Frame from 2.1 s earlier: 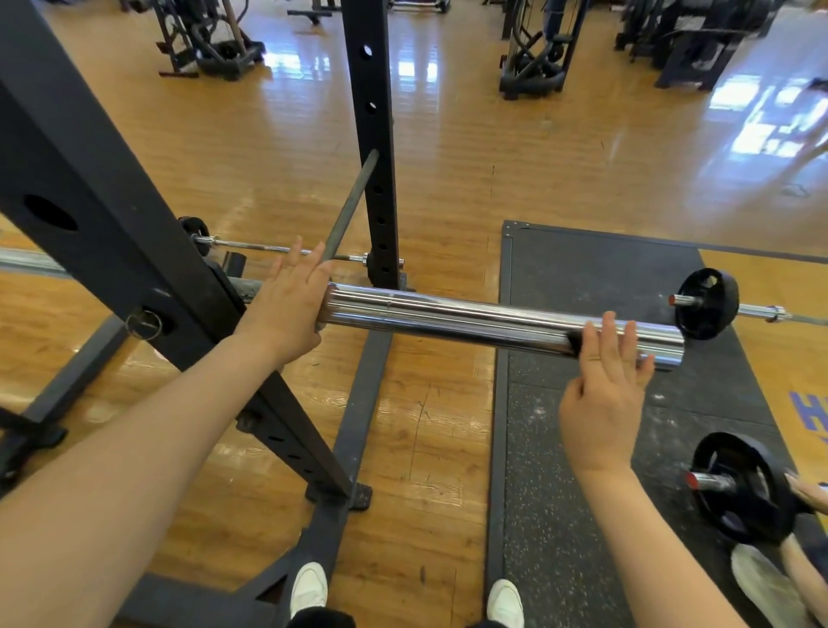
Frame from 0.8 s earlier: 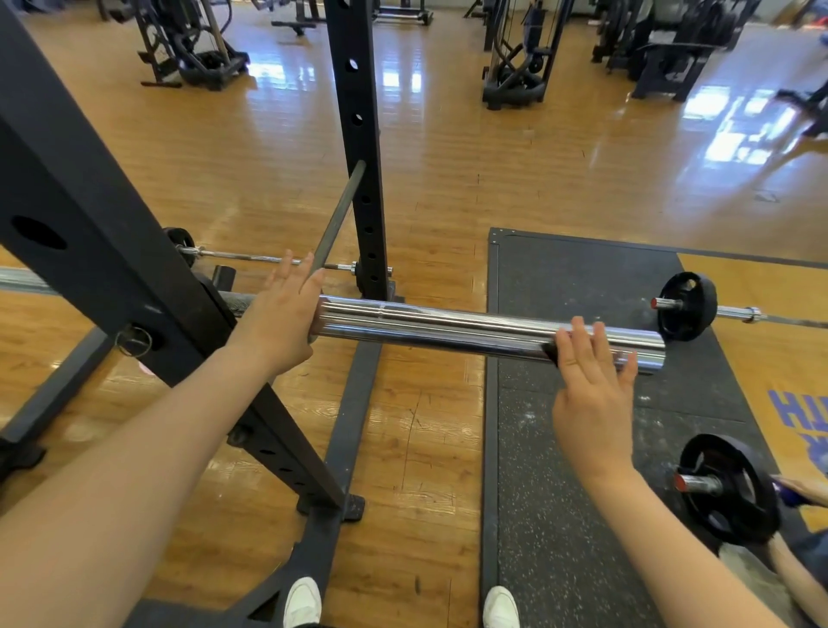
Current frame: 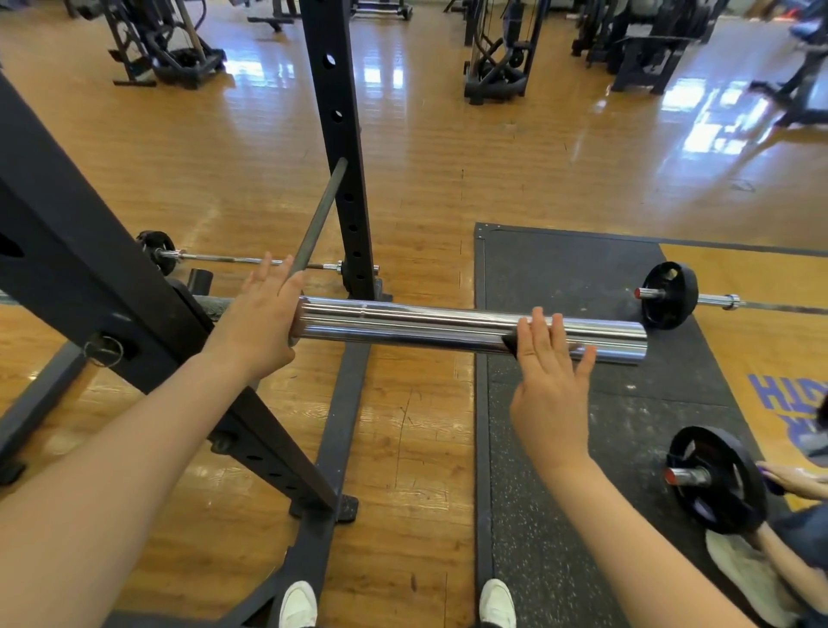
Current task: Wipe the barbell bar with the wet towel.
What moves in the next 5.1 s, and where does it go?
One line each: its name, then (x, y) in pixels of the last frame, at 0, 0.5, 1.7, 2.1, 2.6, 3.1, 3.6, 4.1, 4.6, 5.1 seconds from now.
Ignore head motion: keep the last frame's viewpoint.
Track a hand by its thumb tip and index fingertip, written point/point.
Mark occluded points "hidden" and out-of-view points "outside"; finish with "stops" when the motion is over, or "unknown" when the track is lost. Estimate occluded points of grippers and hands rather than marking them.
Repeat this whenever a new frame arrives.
small black towel: (512, 343) (530, 341) (508, 343) (511, 346) (535, 341) (538, 324) (493, 328) (474, 329) (484, 322) (492, 332)
left hand: (289, 344)/(302, 266) (290, 345)/(307, 250) (305, 285)/(297, 262) (301, 288)/(299, 264) (303, 286)/(302, 262) (303, 284)/(301, 260) (303, 285)/(303, 262) (304, 285)/(303, 264) (317, 320)/(289, 280) (312, 284)/(300, 262)
right hand: (539, 388)/(530, 322) (563, 398)/(545, 325) (539, 390)/(538, 316) (541, 394)/(534, 321) (559, 398)/(555, 326) (556, 343)/(566, 281) (517, 350)/(502, 310) (503, 377)/(486, 323) (513, 375)/(498, 319) (524, 391)/(504, 326)

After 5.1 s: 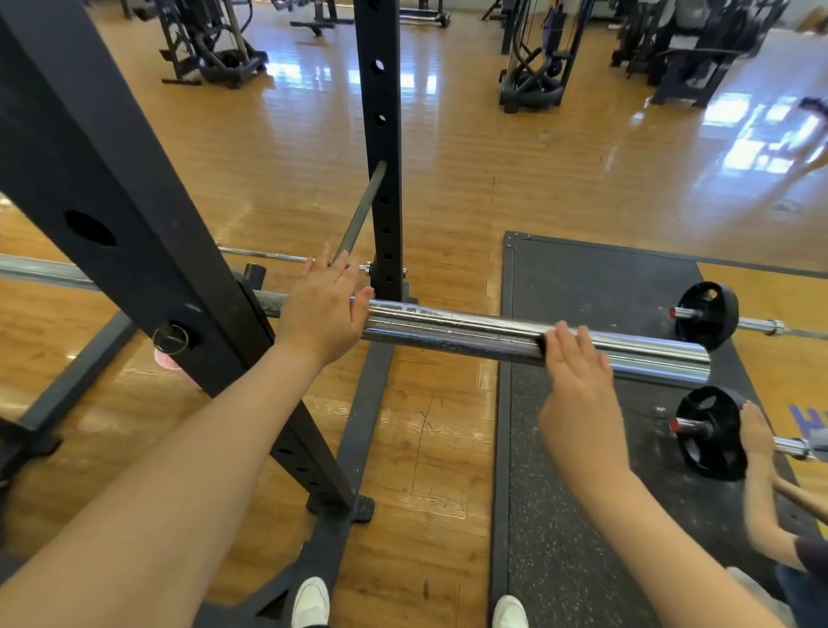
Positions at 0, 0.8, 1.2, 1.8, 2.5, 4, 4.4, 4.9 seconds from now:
small black towel: (543, 344) (514, 333) (500, 330) (553, 340) (546, 343) (526, 343) (555, 345) (526, 338)
right hand: (574, 408)/(556, 339) (550, 375)/(530, 322) (533, 378)/(513, 326) (580, 385)/(568, 326) (571, 397)/(555, 332) (549, 397)/(542, 329) (569, 392)/(572, 324) (541, 387)/(540, 321)

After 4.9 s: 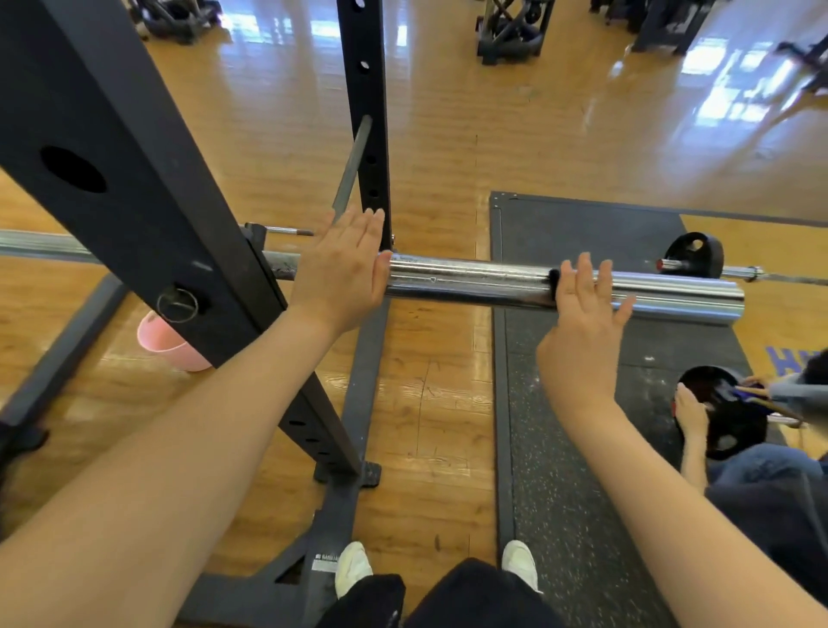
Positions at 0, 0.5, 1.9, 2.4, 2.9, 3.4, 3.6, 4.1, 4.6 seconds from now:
small black towel: (555, 285) (572, 293) (563, 295) (556, 301) (591, 304) (579, 280) (535, 279) (524, 280) (494, 268)
right hand: (572, 334)/(570, 266) (594, 342)/(587, 273) (579, 340)/(584, 269) (580, 353)/(584, 278) (599, 354)/(617, 277) (594, 319)/(598, 255) (552, 303)/(545, 267) (545, 317)/(538, 270) (513, 302)/(503, 261)

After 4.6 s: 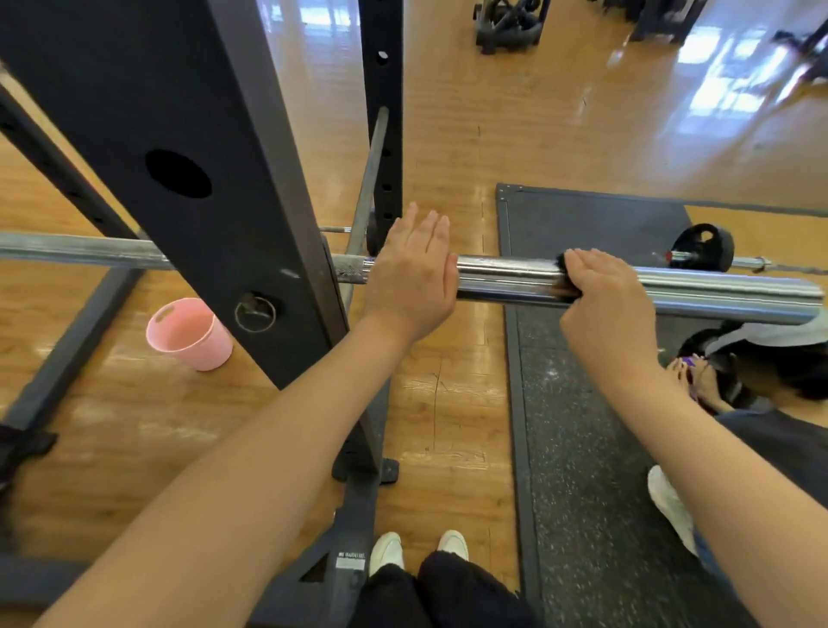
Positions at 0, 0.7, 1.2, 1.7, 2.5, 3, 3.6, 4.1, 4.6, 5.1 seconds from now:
small black towel: (565, 269) (587, 276) (537, 276) (606, 287) (557, 283) (612, 284) (541, 280) (585, 283) (562, 300) (634, 287)
left hand: (451, 253)/(437, 233) (455, 244)/(434, 215) (454, 245)/(435, 219) (453, 246)/(436, 224) (456, 254)/(440, 238) (464, 234)/(448, 241) (450, 229)/(442, 264) (465, 254)/(440, 205) (469, 244)/(436, 202) (472, 249)/(441, 214)
right hand: (587, 305)/(575, 261) (608, 314)/(602, 262) (559, 317)/(548, 262) (631, 334)/(623, 277) (585, 324)/(570, 274) (620, 329)/(629, 268) (560, 324)/(555, 268) (593, 331)/(603, 270) (584, 351)/(580, 290) (635, 348)/(653, 278)

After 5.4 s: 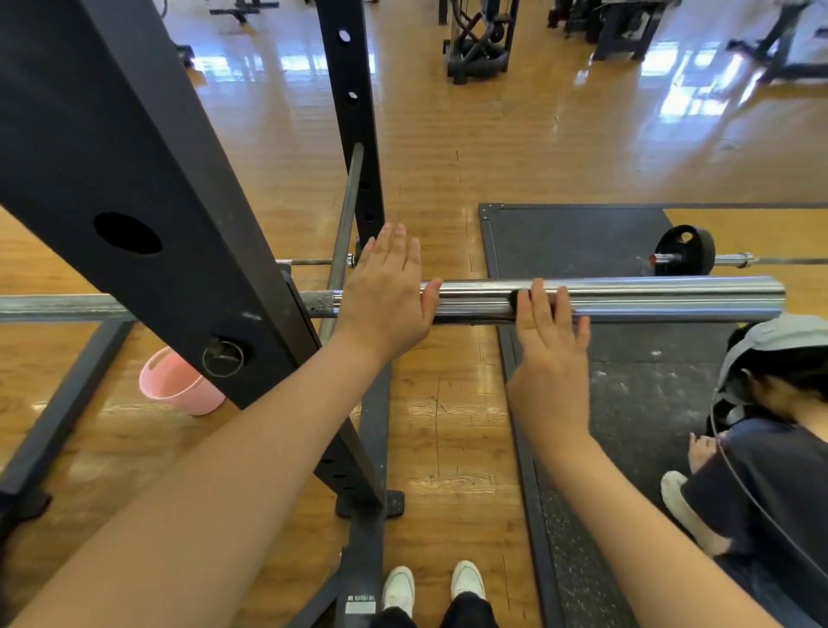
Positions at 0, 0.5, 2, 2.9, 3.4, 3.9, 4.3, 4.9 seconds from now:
small black towel: (515, 304) (514, 308) (542, 305) (543, 300) (529, 297) (513, 297) (531, 285) (473, 286)
right hand: (542, 353)/(532, 292) (542, 356)/(530, 293) (558, 359)/(559, 291) (555, 354)/(560, 288) (545, 358)/(549, 283) (540, 354)/(534, 281) (543, 316)/(545, 252) (494, 321)/(486, 262)

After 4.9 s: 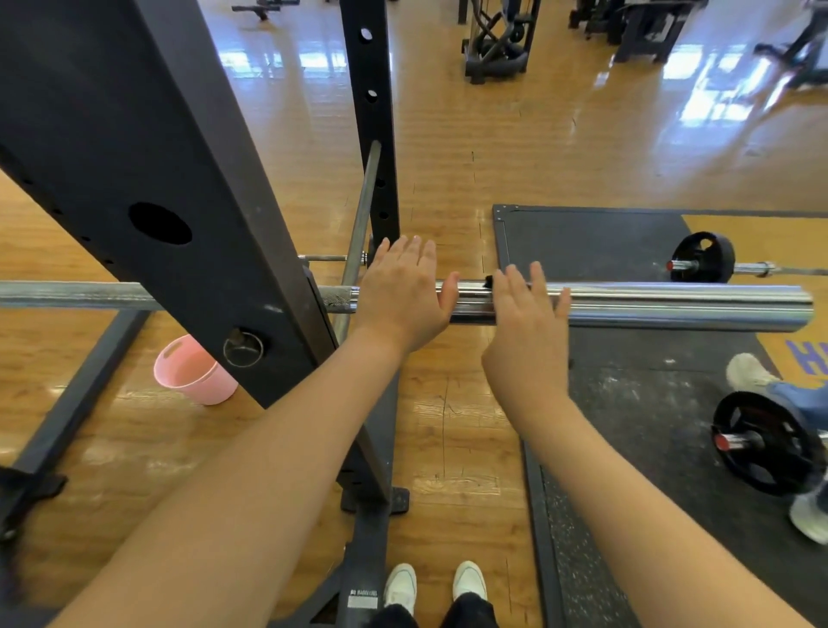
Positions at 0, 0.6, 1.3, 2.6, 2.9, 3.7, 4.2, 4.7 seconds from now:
small black towel: (490, 287) (499, 298) (559, 311) (519, 306) (571, 307) (492, 316) (466, 310) (511, 309)
left hand: (450, 273)/(421, 241) (448, 266)/(425, 236) (439, 290)/(420, 246) (427, 260)/(423, 226) (426, 260)/(424, 230) (433, 272)/(411, 219) (437, 266)/(412, 223) (436, 268)/(416, 227)
right hand: (511, 323)/(505, 264) (522, 356)/(512, 288) (575, 371)/(582, 294) (540, 363)/(541, 288) (583, 365)/(596, 288) (528, 369)/(514, 292) (503, 366)/(485, 287) (551, 369)/(531, 288)

